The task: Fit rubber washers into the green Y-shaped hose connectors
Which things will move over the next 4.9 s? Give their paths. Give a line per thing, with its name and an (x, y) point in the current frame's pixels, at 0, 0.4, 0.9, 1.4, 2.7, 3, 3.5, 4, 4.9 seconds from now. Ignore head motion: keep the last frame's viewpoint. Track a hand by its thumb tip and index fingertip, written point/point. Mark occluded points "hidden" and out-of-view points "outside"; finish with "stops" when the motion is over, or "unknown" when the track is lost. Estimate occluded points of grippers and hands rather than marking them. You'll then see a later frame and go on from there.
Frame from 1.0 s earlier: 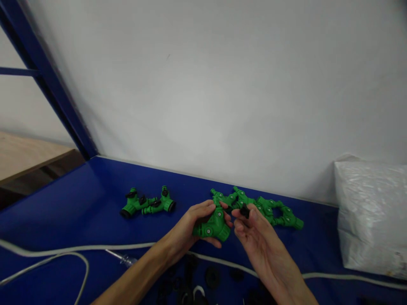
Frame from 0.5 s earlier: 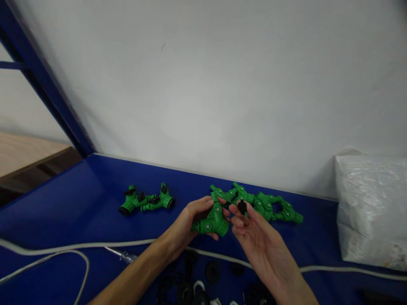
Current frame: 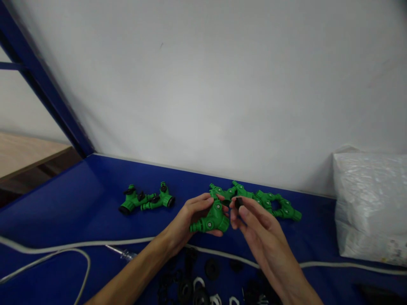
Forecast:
small black valve knob: (238, 204) (224, 208) (227, 207) (225, 207) (226, 206) (226, 206) (226, 207) (226, 212) (225, 220)
left hand: (215, 198)/(226, 198) (221, 203)/(227, 202) (221, 204)/(223, 198) (223, 206)/(220, 202) (228, 211)/(228, 206) (227, 210)/(227, 206) (228, 210)/(230, 209) (230, 214)/(232, 207) (231, 231)/(233, 222)
right hand: (239, 207)/(233, 201) (224, 215)/(218, 206) (229, 213)/(222, 209) (231, 218)/(218, 210) unknown

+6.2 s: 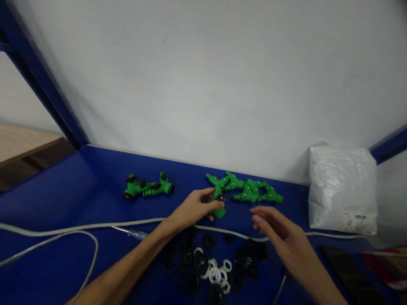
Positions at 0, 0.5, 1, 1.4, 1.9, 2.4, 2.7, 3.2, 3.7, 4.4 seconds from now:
green Y-shaped hose connector: (217, 203) (213, 200) (208, 202) (202, 199) (201, 201) (201, 201) stops
small black valve knob: (221, 199) (217, 188) (213, 191) (209, 190) (208, 193) (208, 195) (209, 194) stops
red and blue handled screwdriver: (285, 276) (283, 245) (281, 220) (244, 193) (242, 200) (238, 201) (233, 199) (236, 199) (233, 195) (236, 197)
small metal screw: (223, 198) (217, 188) (214, 190) (211, 187) (211, 193) (210, 194) (210, 194) stops
left hand: (226, 205)/(227, 201) (213, 186)/(223, 188) (212, 185)/(219, 186) (211, 187)/(216, 183) (211, 188)/(212, 185) (211, 187)/(212, 186) (212, 188)/(212, 187) (213, 189)/(213, 188) stops

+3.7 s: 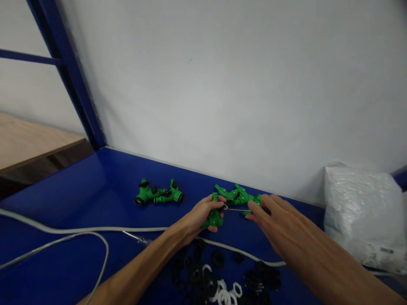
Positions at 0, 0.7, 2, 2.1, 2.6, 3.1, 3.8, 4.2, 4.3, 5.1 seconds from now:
red and blue handled screwdriver: (256, 213) (256, 214) (254, 209) (253, 208) (253, 210) (252, 207) (251, 210) (250, 209) (250, 209) (266, 213)
left hand: (226, 203)/(226, 201) (225, 203)/(225, 200) (216, 191)/(229, 200) (216, 191)/(228, 199) (214, 191)/(225, 198) (214, 189)/(225, 198) (214, 190)/(225, 198) (214, 190)/(226, 197) (214, 190)/(226, 197) (219, 188)/(228, 198)
right hand: (263, 215)/(246, 211) (258, 215)/(249, 214) (258, 208)/(242, 208) (256, 208)/(245, 210) (252, 208)/(252, 216) (262, 210)/(248, 210) (263, 211)/(242, 207) (255, 208)/(246, 208) (263, 211)/(243, 208) (271, 216)/(250, 218)

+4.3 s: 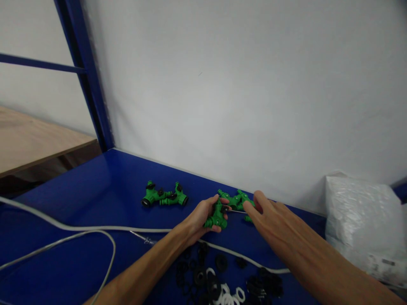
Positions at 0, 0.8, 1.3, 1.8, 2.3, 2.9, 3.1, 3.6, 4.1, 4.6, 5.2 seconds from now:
red and blue handled screwdriver: (254, 213) (266, 216) (263, 215) (263, 215) (262, 215) (261, 217) (261, 217) (260, 219) (261, 218) (264, 224) (262, 224)
right hand: (266, 216)/(247, 212) (275, 220)/(254, 221) (284, 221)/(262, 226) (287, 223)/(259, 221) (284, 221)/(262, 226) (282, 224)/(258, 221) (277, 220)/(256, 223) (294, 237)/(252, 223) (268, 217)/(259, 224) (263, 219)/(253, 213) (274, 233)/(254, 229)

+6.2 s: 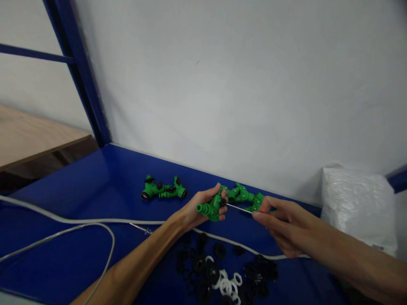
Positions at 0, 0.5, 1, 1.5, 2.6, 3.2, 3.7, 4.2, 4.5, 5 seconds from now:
red and blue handled screwdriver: (259, 215) (258, 217) (254, 214) (255, 208) (254, 216) (254, 212) (259, 219) (260, 217) (251, 211) (251, 209)
right hand: (250, 208)/(262, 224) (266, 220)/(252, 222) (259, 221)/(245, 214) (257, 210)/(249, 215) (261, 230)/(240, 210) (272, 225)/(242, 209) (248, 216)/(240, 220) (255, 219)/(249, 219) (256, 219)/(244, 215) (265, 218)/(240, 206)

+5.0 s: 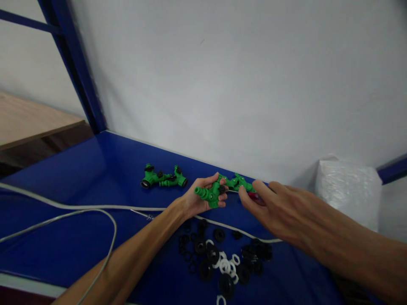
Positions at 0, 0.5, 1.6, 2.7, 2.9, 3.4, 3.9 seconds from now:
small black valve knob: (222, 189) (223, 189) (220, 188) (224, 189) (224, 187) (220, 179) (222, 178)
red and blue handled screwdriver: (252, 196) (254, 198) (251, 200) (256, 201) (258, 203) (296, 271) (283, 274)
left hand: (221, 174)/(223, 184) (223, 171)/(224, 184) (219, 173)/(221, 183) (224, 170)/(224, 184) (221, 169)/(225, 182) (217, 170)/(226, 174) (219, 169)/(229, 170)
right hand: (267, 204)/(242, 192) (256, 199)/(243, 200) (253, 204)/(239, 195) (247, 197)/(245, 205) (249, 194)/(244, 207) (302, 286)/(288, 274) (293, 291)/(278, 271)

